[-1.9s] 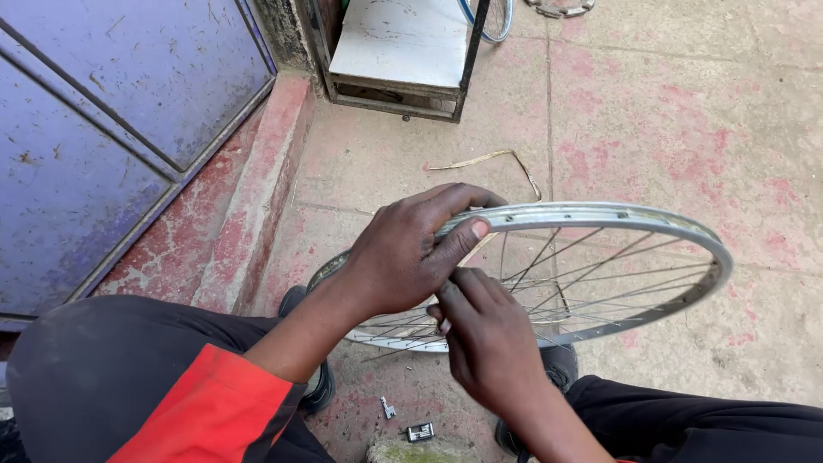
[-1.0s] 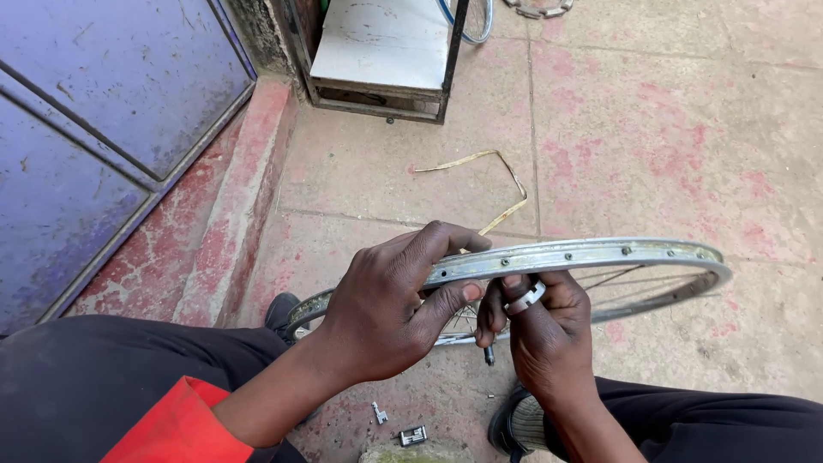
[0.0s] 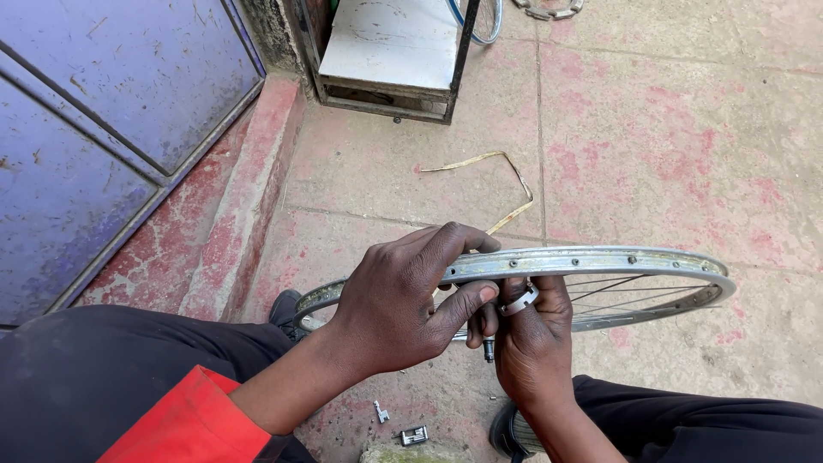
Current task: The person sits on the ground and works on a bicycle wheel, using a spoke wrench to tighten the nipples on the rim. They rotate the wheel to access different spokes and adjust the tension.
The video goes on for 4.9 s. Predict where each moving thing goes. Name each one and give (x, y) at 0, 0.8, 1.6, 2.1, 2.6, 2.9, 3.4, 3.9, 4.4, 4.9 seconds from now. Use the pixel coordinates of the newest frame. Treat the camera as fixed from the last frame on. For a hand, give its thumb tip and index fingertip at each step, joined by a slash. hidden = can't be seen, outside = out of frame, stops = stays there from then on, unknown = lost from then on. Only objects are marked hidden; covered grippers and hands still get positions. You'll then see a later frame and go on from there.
silver spoked bicycle wheel: (512, 296) (496, 312) (488, 320) (491, 319) (474, 313) (483, 301) (482, 318) (469, 313) (480, 291) (475, 293)
ring-shaped metal spoke wrench: (518, 300) (593, 264) (541, 287) (546, 282) (642, 313) (457, 384) (431, 394) (400, 405) (359, 420) (359, 420)
left hand: (486, 287)/(483, 247) (473, 288)/(472, 253) (471, 307)/(473, 296) (479, 308)/(478, 297) (478, 299)/(479, 290) (461, 279)/(468, 268) (454, 295)/(453, 279) (461, 286)/(450, 267) (453, 252)/(468, 239) (451, 241)/(448, 226)
right hand: (516, 279)/(504, 272) (587, 226)/(555, 222) (542, 257)/(517, 258) (548, 248)/(527, 252) (646, 259)/(590, 251) (475, 397)/(463, 396) (438, 405)/(440, 395) (496, 291)/(503, 255) (499, 253)/(481, 215) (461, 243)/(444, 230)

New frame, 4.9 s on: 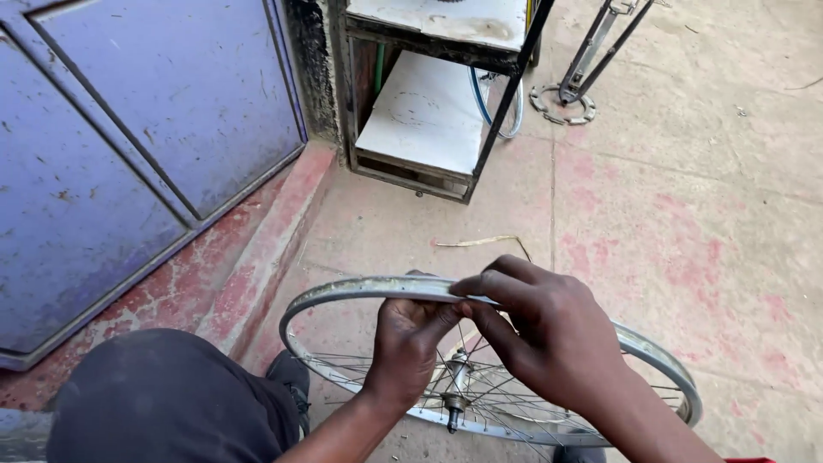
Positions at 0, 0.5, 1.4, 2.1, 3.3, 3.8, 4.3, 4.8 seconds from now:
silver spoked bicycle wheel: (482, 363) (442, 343) (453, 344) (454, 351) (474, 354) (500, 359) (491, 344) (492, 339)
left hand: (461, 310)/(459, 295) (471, 320)/(471, 308) (472, 314)/(474, 308) (490, 337)/(492, 324) (504, 392)/(504, 399) (460, 327)/(476, 311) (454, 296)/(471, 282) (446, 301)/(449, 282)
right hand: (473, 313)/(458, 300) (486, 328)/(478, 318) (496, 331)/(476, 309) (489, 332)/(484, 311) (525, 328)/(507, 308) (488, 340)/(499, 280) (465, 326)/(470, 286) (477, 294)/(466, 278)

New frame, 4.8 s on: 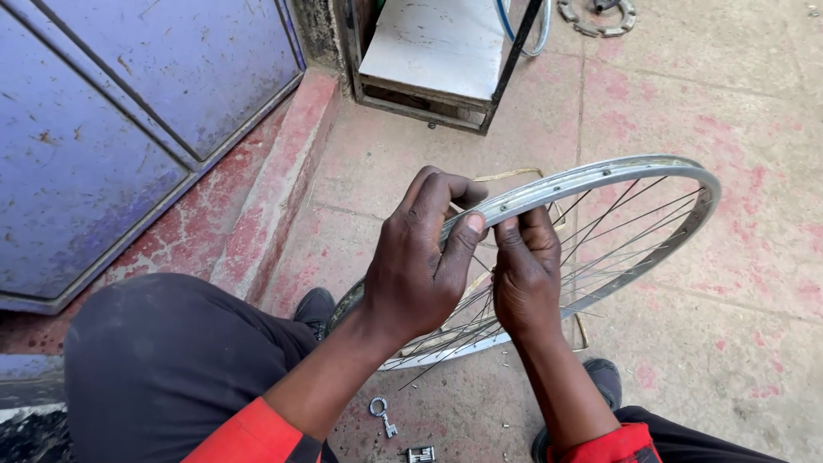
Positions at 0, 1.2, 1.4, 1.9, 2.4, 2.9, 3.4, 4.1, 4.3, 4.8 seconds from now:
silver spoked bicycle wheel: (521, 264) (534, 271) (536, 271) (536, 272) (524, 279) (532, 321) (524, 315) stops
left hand: (472, 218)/(475, 198) (469, 216)/(469, 205) (472, 216)/(472, 205) (495, 220)/(488, 203) (471, 228)/(478, 230) (475, 266)/(491, 264) (479, 269)/(492, 274) (477, 275)/(490, 274) stops
right hand: (504, 217)/(492, 200) (507, 231)/(491, 231) (497, 236)/(502, 211) (503, 236)/(484, 242) (506, 267)/(496, 254) (512, 314)/(511, 290) (514, 300)/(508, 280) (515, 297)/(499, 277) (520, 297)/(508, 276) (515, 298)/(506, 279)

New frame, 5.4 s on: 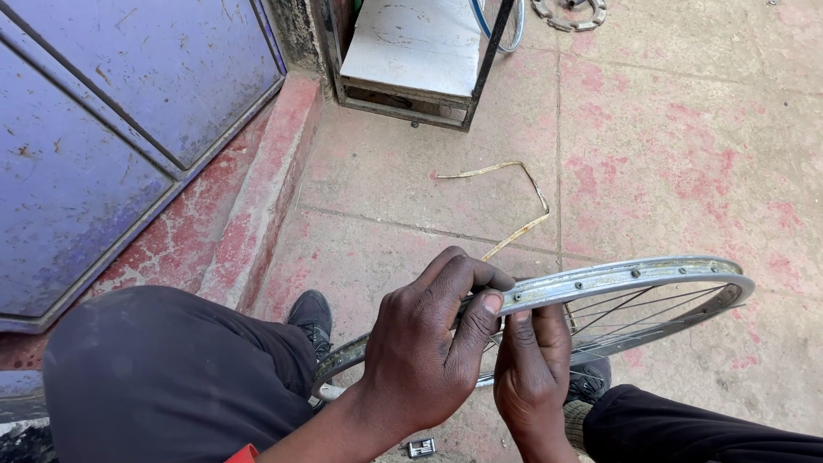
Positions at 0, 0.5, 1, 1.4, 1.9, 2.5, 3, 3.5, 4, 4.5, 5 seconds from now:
silver spoked bicycle wheel: (531, 329) (532, 331) (534, 332) (536, 330) (535, 329) (531, 326) (534, 327) (541, 330) (540, 330) (540, 333) (547, 307)
left hand: (489, 298)/(498, 293) (490, 304)/(501, 293) (490, 306)/(501, 294) (494, 303)/(506, 296) (497, 302)/(509, 298) (498, 300)/(505, 288) (497, 286)/(493, 277) (506, 304)/(486, 300) (503, 305)/(490, 299) (507, 317)/(485, 297) (507, 311)/(498, 257)
right hand: (519, 313)/(506, 290) (524, 315)/(509, 297) (532, 313)/(515, 302) (528, 314)/(512, 298) (530, 318)/(522, 297) (491, 327)/(479, 313) (559, 324)/(553, 313) (562, 300)/(552, 283) (558, 308)/(559, 279) (561, 311)/(552, 292) (552, 310)/(554, 288)

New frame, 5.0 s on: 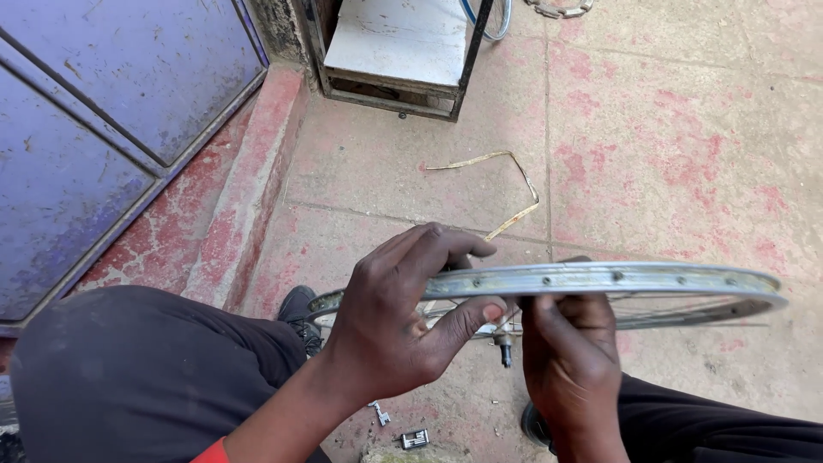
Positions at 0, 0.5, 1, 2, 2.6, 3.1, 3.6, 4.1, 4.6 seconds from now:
silver spoked bicycle wheel: (538, 302) (520, 289) (527, 297) (533, 304) (528, 313) (531, 317) (534, 330) stops
left hand: (496, 308)/(485, 252) (483, 282)/(505, 252) (484, 283)/(510, 263) (484, 284)/(478, 275) (469, 290)/(472, 280) (483, 298)/(481, 268) (466, 304)/(475, 299) (482, 299)/(490, 290) (479, 304)/(479, 285)
right hand: (544, 305)/(546, 283) (504, 300)/(497, 276) (499, 299)/(490, 287) (496, 323)/(488, 321) (516, 305)/(530, 286) (520, 283)/(538, 252) (508, 308)/(524, 274) (515, 300)/(533, 274) (507, 296)/(527, 275)

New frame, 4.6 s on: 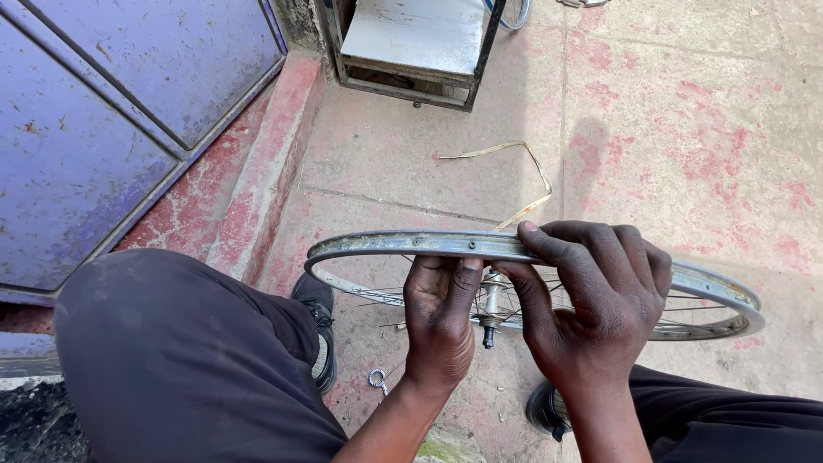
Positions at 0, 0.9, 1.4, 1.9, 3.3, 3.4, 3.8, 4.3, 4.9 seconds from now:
silver spoked bicycle wheel: (527, 287) (517, 250) (495, 237) (493, 235) (514, 269) (514, 271) (502, 277) (503, 279) (506, 271)
ring-shaped metal spoke wrench: (377, 378) (377, 378) hidden hidden (524, 274) (553, 266) (603, 287) (563, 267) (541, 264)
left hand: (475, 267)/(475, 249) (326, 282)/(329, 272) (394, 368)/(379, 368) (385, 383)/(364, 375) (524, 284)/(524, 241) (505, 268)/(506, 185) (522, 237)/(544, 192) (496, 225)/(521, 203) (493, 223)/(518, 202)
right hand: (500, 255)/(520, 233) (525, 203)/(555, 172) (489, 228)/(499, 221) (495, 241)/(506, 225) (519, 316)/(537, 310) (555, 289)/(565, 280) (623, 276)/(612, 250) (537, 307)/(538, 235) (535, 286)/(528, 224)

